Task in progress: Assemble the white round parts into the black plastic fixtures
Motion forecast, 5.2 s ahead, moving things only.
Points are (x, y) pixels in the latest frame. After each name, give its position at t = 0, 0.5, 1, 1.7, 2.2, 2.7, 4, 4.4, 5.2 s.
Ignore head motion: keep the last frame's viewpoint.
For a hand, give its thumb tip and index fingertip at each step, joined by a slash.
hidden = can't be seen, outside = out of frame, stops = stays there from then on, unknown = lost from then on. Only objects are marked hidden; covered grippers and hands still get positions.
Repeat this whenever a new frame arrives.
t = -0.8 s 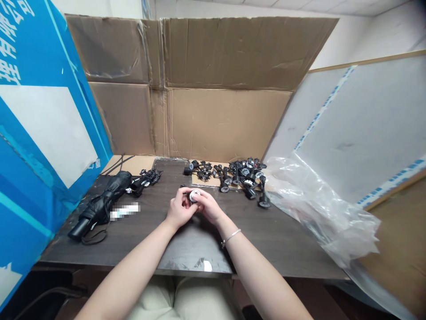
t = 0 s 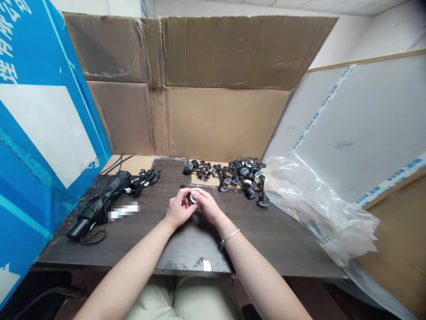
left hand: (195, 204)/(192, 192) (192, 197)/(195, 189) (190, 197)/(194, 189) (184, 191)/(186, 185) (192, 193)/(187, 190) (187, 192)/(189, 188) (189, 193)/(195, 190) (186, 190)/(193, 189) (190, 191)/(192, 186)
right hand: (191, 193)/(187, 194) (193, 193)/(189, 192) (195, 192)/(190, 190) (188, 195)/(187, 183) (197, 188)/(188, 185) (195, 191)/(187, 187) (189, 197)/(186, 193) (188, 196)/(185, 192) (188, 199)/(187, 186)

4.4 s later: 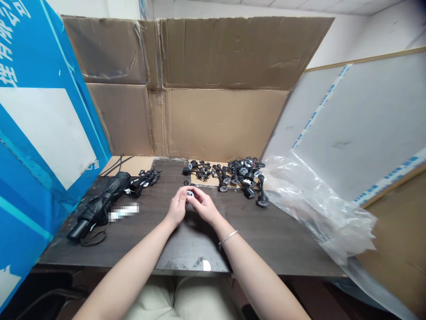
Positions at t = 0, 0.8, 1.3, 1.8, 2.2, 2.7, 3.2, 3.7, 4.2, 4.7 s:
left hand: (185, 190)/(193, 189) (189, 191)/(191, 187) (185, 188)/(186, 189) (189, 191)/(190, 188) (188, 190)/(191, 187) (190, 189)/(186, 189) (186, 194)/(189, 200) (186, 193)/(190, 199) (186, 191)/(192, 198) (181, 191)/(190, 204)
right hand: (187, 197)/(185, 192) (188, 199)/(187, 186) (189, 194)/(184, 185) (194, 192)/(186, 187) (193, 191)/(188, 185) (194, 192)/(189, 184) (192, 194)/(186, 191) stops

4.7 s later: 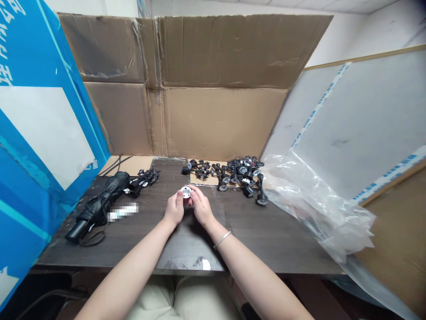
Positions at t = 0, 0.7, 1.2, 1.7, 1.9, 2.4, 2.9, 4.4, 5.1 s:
black plastic fixture with white round insert: (186, 192) (239, 182) (269, 186) (279, 182) (269, 189) (255, 202) hidden (255, 200) (255, 200)
black plastic fixture with yellow wire: (186, 167) (186, 167) (186, 167) (186, 167) (186, 167) (186, 167) (186, 167) (194, 180) (196, 180)
black plastic fixture with grey round end: (262, 195) (262, 195) (262, 195) (268, 194) hidden hidden hidden (270, 197) (270, 197)
left hand: (180, 191)/(189, 203) (183, 190)/(188, 200) (184, 190)/(188, 201) (185, 191)/(189, 202) (186, 192)/(189, 203) (189, 194)/(190, 205) (192, 198)/(187, 207) (183, 191)/(181, 187) (178, 190)/(179, 190)
right hand: (191, 192)/(185, 188) (236, 186)/(235, 177) (264, 187)/(266, 186) (267, 184)/(274, 180) (261, 194)/(264, 187) (270, 207)/(252, 196) (198, 175)/(197, 171) (193, 184)/(184, 176) (193, 185)/(188, 179)

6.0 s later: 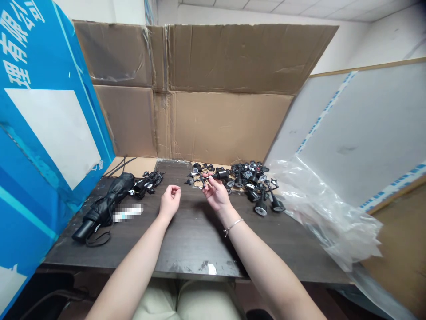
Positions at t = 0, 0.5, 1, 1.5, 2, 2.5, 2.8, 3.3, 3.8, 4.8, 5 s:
black plastic fixture with yellow wire: (214, 177) (201, 188) (235, 176) (231, 175) (218, 183) (217, 183) (217, 184) (214, 184) (212, 185) (210, 185) (208, 188)
small black and metal clip: hidden hidden hidden (177, 190) (194, 190) (193, 189) (194, 190) (195, 191) (194, 190) (191, 189) (190, 188)
left hand: (179, 191)/(179, 190) (171, 193)/(173, 189) (155, 196)/(160, 188) (177, 184)/(176, 182) (195, 194)/(189, 189) (193, 194)/(187, 189) (194, 195)/(188, 190) (195, 196)/(189, 190) (194, 193)/(190, 190) (189, 190)/(189, 188) (187, 190)/(186, 185)
right hand: (209, 178)/(210, 175) (205, 192)/(196, 182) (228, 176)/(229, 173) (229, 176)/(231, 175) (214, 182)/(215, 179) (213, 184)/(214, 180) (213, 184)/(214, 180) (210, 185)/(211, 182) (201, 191)/(206, 184) (197, 191)/(200, 186) (197, 193)/(198, 186)

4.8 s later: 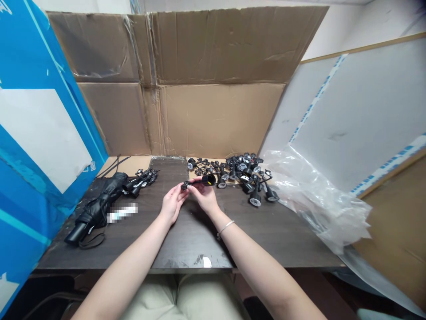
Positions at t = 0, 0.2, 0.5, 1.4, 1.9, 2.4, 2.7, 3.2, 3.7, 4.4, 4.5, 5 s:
black plastic fixture with yellow wire: (203, 180) (201, 184) (200, 186) (200, 188) (199, 188) (197, 188) (192, 187) (185, 189) stops
white round part: hidden hidden hidden hidden hidden (149, 178) (168, 183) (176, 189) (179, 192) (181, 194) stops
left hand: (182, 186)/(182, 184) (180, 187)/(180, 182) (155, 184)/(156, 179) (131, 188)/(134, 184) (137, 189)/(138, 188) (152, 179)/(147, 183) (169, 187)/(167, 176) (179, 195)/(176, 182) (183, 199)/(179, 186) (188, 199)/(183, 189) stops
right hand: (189, 187)/(193, 182) (190, 189)/(191, 181) (192, 188)/(189, 183) (193, 190)/(189, 183) (193, 189)/(189, 184) (193, 189)/(187, 185) (195, 191)/(186, 182) (192, 190)/(185, 185) (191, 192)/(184, 186) stops

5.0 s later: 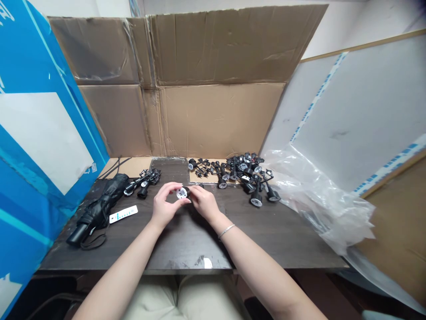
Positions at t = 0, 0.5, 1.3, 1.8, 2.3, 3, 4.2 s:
white round part: (182, 194) (182, 193) (186, 189) (190, 190) (192, 188) (187, 189) (187, 192)
left hand: (189, 199)/(183, 189) (189, 198)/(183, 188) (184, 192)/(186, 183) (190, 189)/(194, 180) (189, 184)/(191, 177) (184, 187)/(185, 181) (184, 188)/(187, 185)
right hand: (191, 194)/(183, 190) (192, 194)/(184, 189) (192, 193)/(185, 190) (193, 192)/(187, 191) (194, 185)/(188, 185) (190, 188)/(185, 184) (185, 197)/(186, 187)

